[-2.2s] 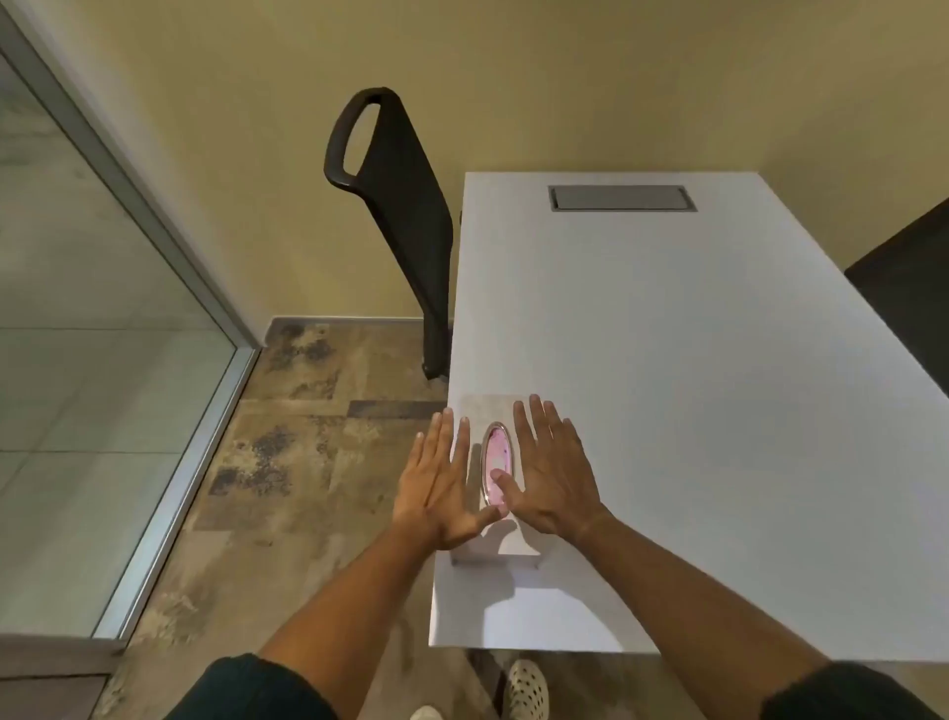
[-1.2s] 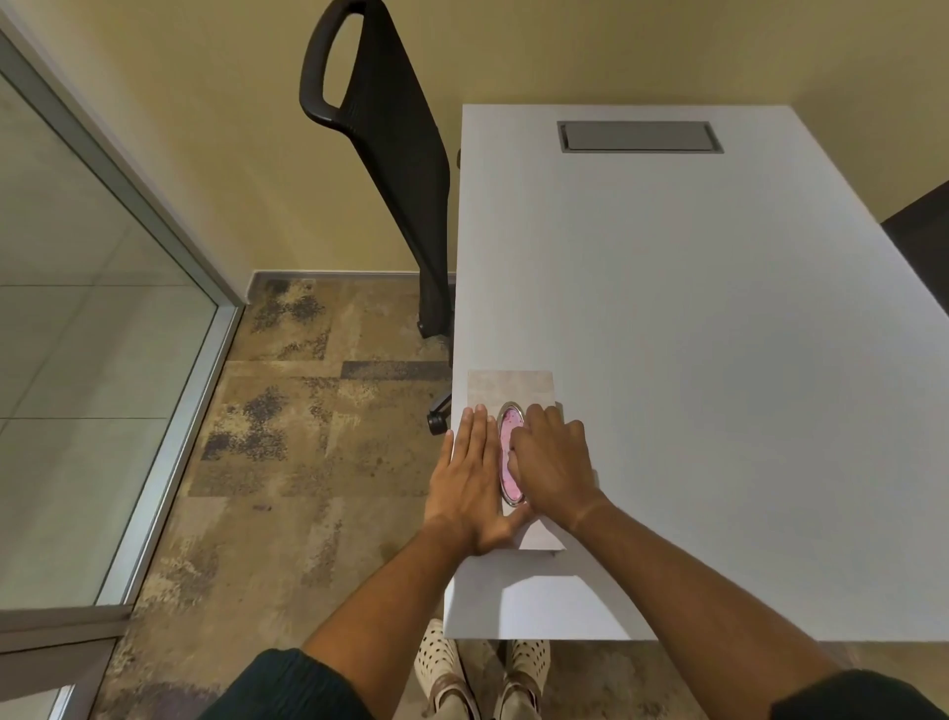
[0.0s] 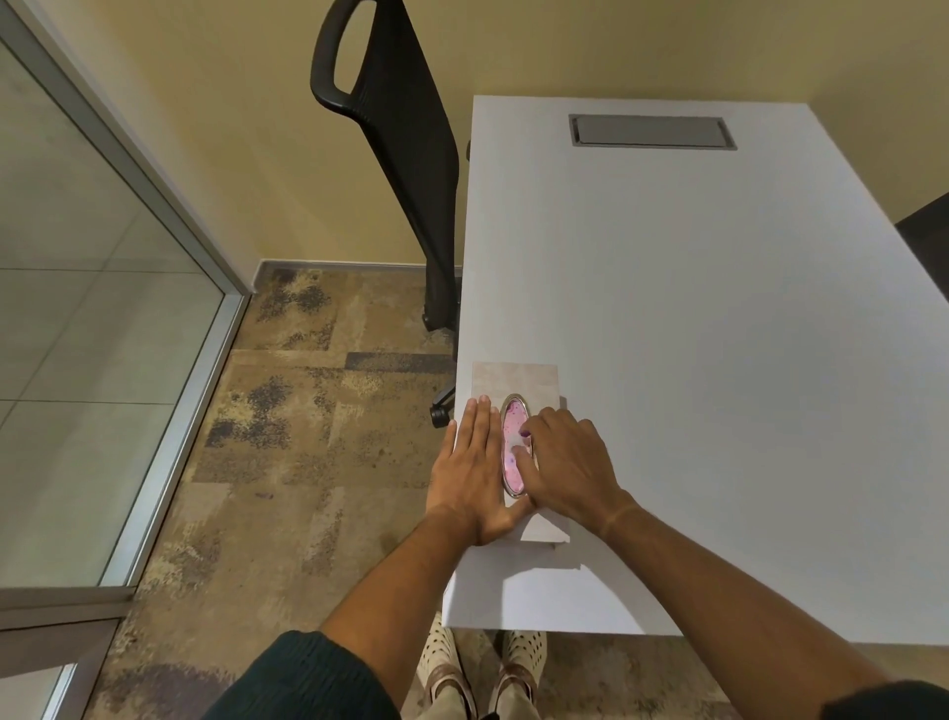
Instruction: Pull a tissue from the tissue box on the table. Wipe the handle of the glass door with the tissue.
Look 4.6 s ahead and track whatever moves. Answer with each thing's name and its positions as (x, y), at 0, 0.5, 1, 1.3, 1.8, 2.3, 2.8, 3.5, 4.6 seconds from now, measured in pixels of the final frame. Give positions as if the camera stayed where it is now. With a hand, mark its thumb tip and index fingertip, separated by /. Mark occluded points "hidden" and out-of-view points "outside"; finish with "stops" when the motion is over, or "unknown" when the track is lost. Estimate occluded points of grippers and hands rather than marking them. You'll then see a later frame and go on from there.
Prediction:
white paper tissue: hidden (517, 413) (531, 385) (529, 385) (524, 392) (525, 382) (526, 386) (495, 351) outside
left hand: (543, 485)/(495, 405) (546, 490)/(497, 406) (547, 492)/(500, 409) (548, 490)/(497, 405) (503, 375)/(482, 347) (498, 345)/(502, 355) (479, 325)/(486, 335) (462, 351)/(457, 327) outside
right hand: (515, 443)/(525, 429) (523, 406)/(528, 406) (568, 359)/(565, 371) (569, 342)/(557, 355) (556, 332)/(551, 347) (542, 316)/(540, 335) (531, 350)/(517, 363) (495, 347)/(490, 324) (88, 422)/outside

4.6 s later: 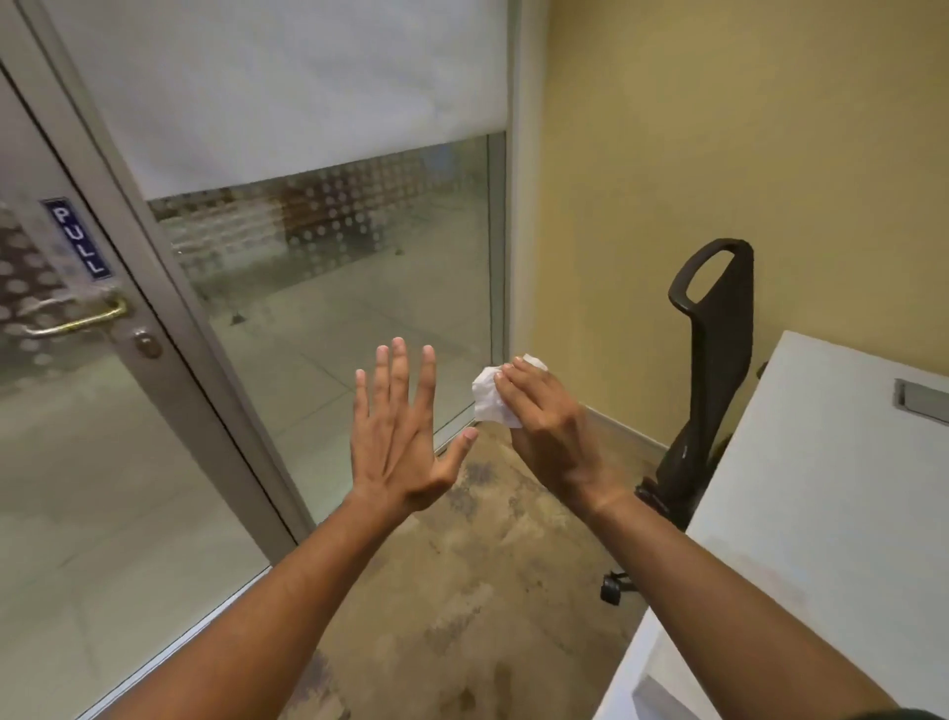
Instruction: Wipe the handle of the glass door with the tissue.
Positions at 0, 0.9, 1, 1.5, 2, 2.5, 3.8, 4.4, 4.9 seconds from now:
white paper tissue: (497, 393) (82, 417) (73, 407) (78, 343) (14, 284) (15, 327) (50, 339) (80, 337) (102, 328)
left hand: (471, 425)/(423, 346) (77, 446)/outside (66, 437)/outside (68, 379)/outside outside outside outside outside outside
right hand: (524, 410)/(509, 380) (94, 387)/(98, 385) (95, 378)/(91, 379) (105, 340)/(74, 316) (38, 281)/(9, 259) (10, 325)/(18, 330) (56, 349)/(54, 332) (92, 331)/(85, 325) (111, 319)/(112, 308)

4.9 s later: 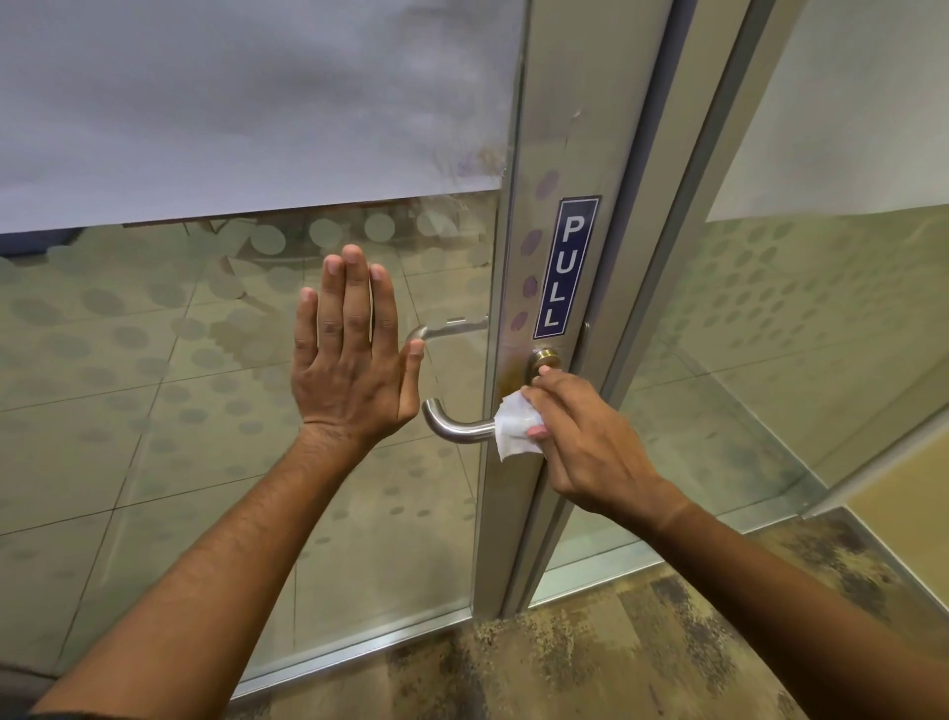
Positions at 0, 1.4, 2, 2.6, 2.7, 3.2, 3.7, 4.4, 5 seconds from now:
white paper tissue: (517, 425) (531, 402) (557, 454) (522, 358) (519, 355) (531, 363) (552, 370) (542, 359) (501, 373)
left hand: (412, 329)/(366, 260) (411, 323)/(356, 252) (412, 327)/(360, 252) (409, 326)/(371, 243) stops
right hand: (540, 420)/(535, 385) (556, 378)/(549, 370) (578, 410)/(562, 405) (543, 382)/(534, 365) (529, 381)/(528, 362) (541, 376)/(538, 360) (552, 365)/(547, 353) (562, 358)/(556, 346) (505, 377)/(511, 362)

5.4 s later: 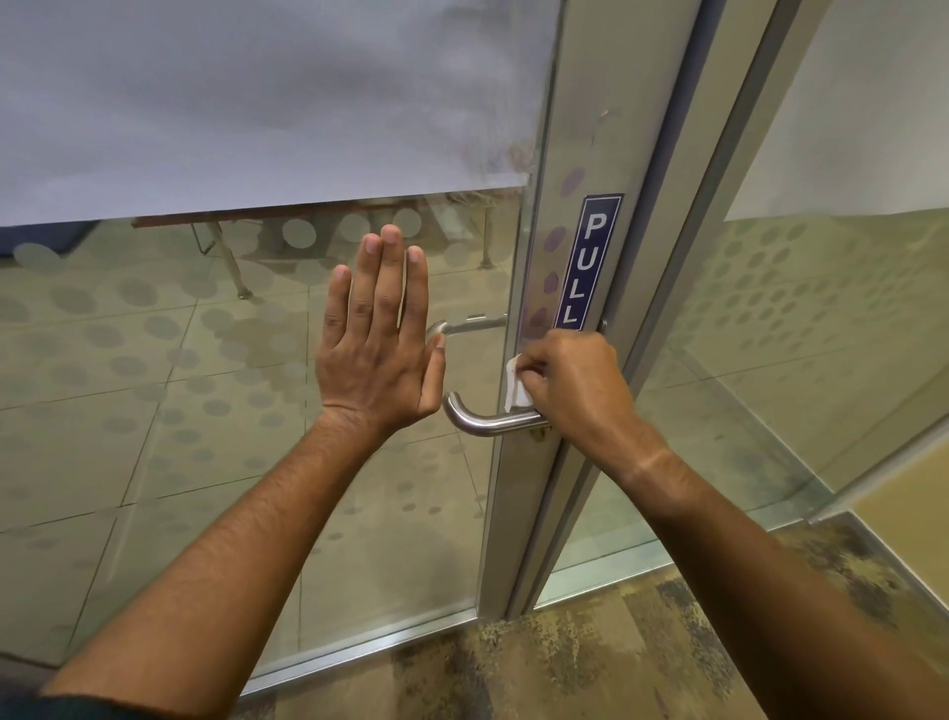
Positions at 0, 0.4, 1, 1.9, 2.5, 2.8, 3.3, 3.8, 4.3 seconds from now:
white paper tissue: (517, 384) (519, 391) (575, 433) (525, 394) (524, 391) (497, 443) (503, 408) (500, 399) (501, 393)
right hand: (525, 362)/(520, 361) (520, 372)/(516, 372) (578, 439)/(586, 416) (487, 440)/(509, 385) (476, 431)/(511, 377) (511, 459)/(510, 433) (520, 429)/(531, 401) (497, 432)/(517, 376) (491, 427)/(519, 372)

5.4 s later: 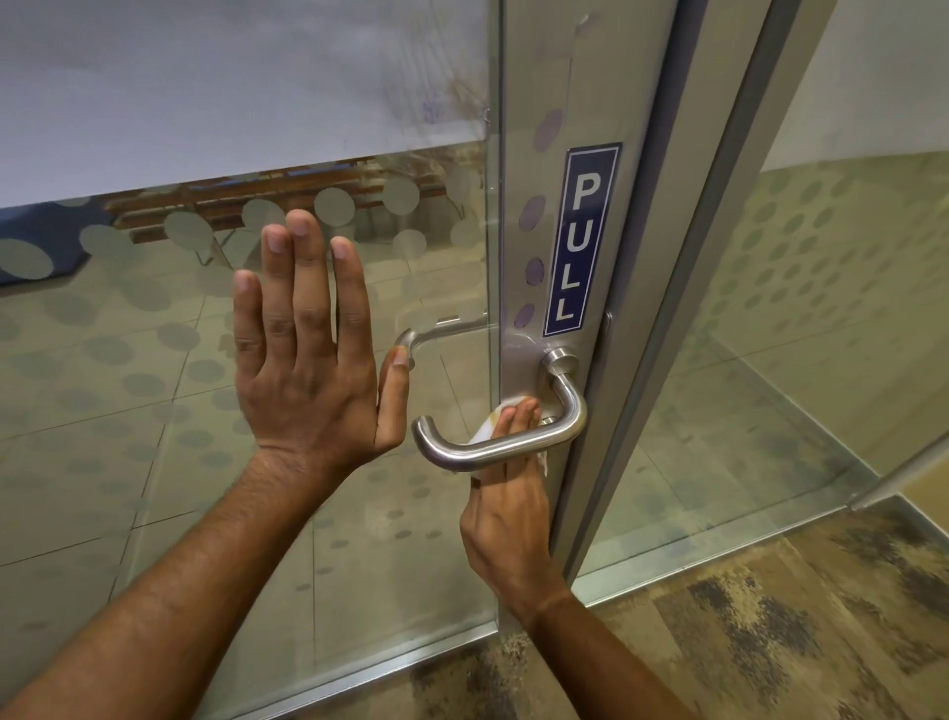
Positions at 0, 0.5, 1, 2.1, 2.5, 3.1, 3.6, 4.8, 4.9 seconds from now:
white paper tissue: (497, 423) (505, 475) (587, 463) (560, 378) (567, 388) (541, 396) (565, 384) (566, 123) (562, 129)
left hand: (393, 329)/(321, 225) (394, 327)/(319, 224) (393, 331)/(326, 225) (397, 333)/(338, 224) (399, 333)/(335, 222) (399, 335)/(337, 225) (399, 334)/(340, 224) (405, 292)/(326, 152) (405, 292)/(326, 152)
right hand: (478, 459)/(512, 399) (510, 483)/(502, 448) (621, 450)/(632, 412) (564, 370)/(568, 350) (566, 362)/(575, 363) (540, 395)/(543, 380) (574, 373)/(584, 350) (537, 177)/(550, 112) (512, 209)/(546, 122)

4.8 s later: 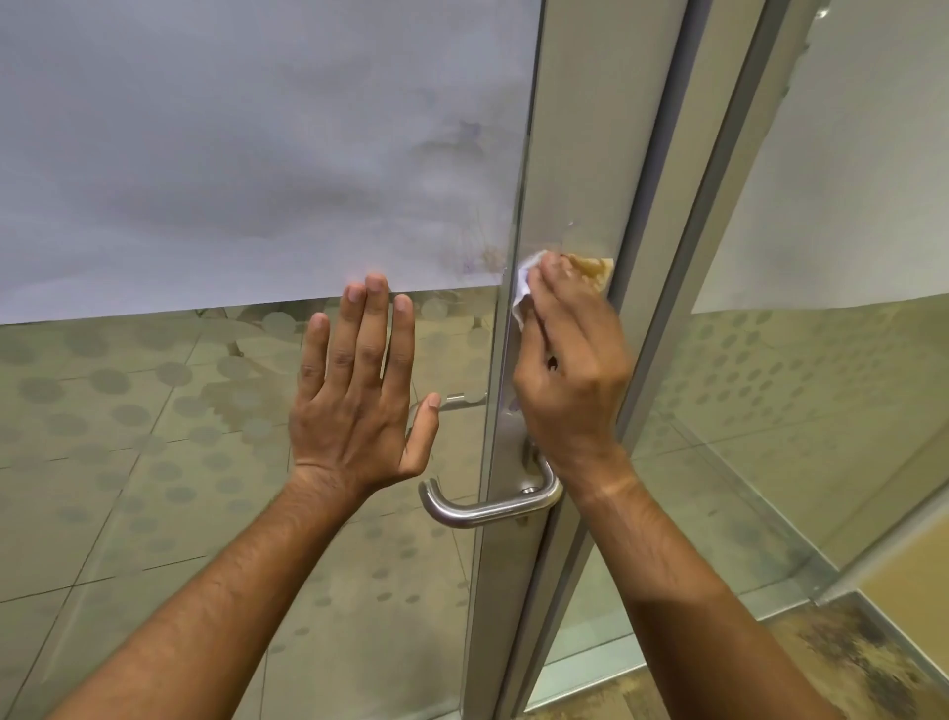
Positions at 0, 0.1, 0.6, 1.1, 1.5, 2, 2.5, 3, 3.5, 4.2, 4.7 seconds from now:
white paper tissue: (556, 279) (553, 282) (542, 304) (561, 289) (562, 318) (541, 352) (535, 358) (548, 293) (531, 334) (516, 411) (531, 385)
right hand: (534, 310)/(546, 272) (515, 329)/(542, 276) (478, 358)/(543, 282) (489, 354)/(556, 281) (529, 387)/(561, 300) (494, 422)/(535, 343) (477, 423)/(528, 347) (488, 366)/(543, 294) (530, 381)/(534, 317) (509, 439)/(528, 392) (446, 377)/(539, 365)

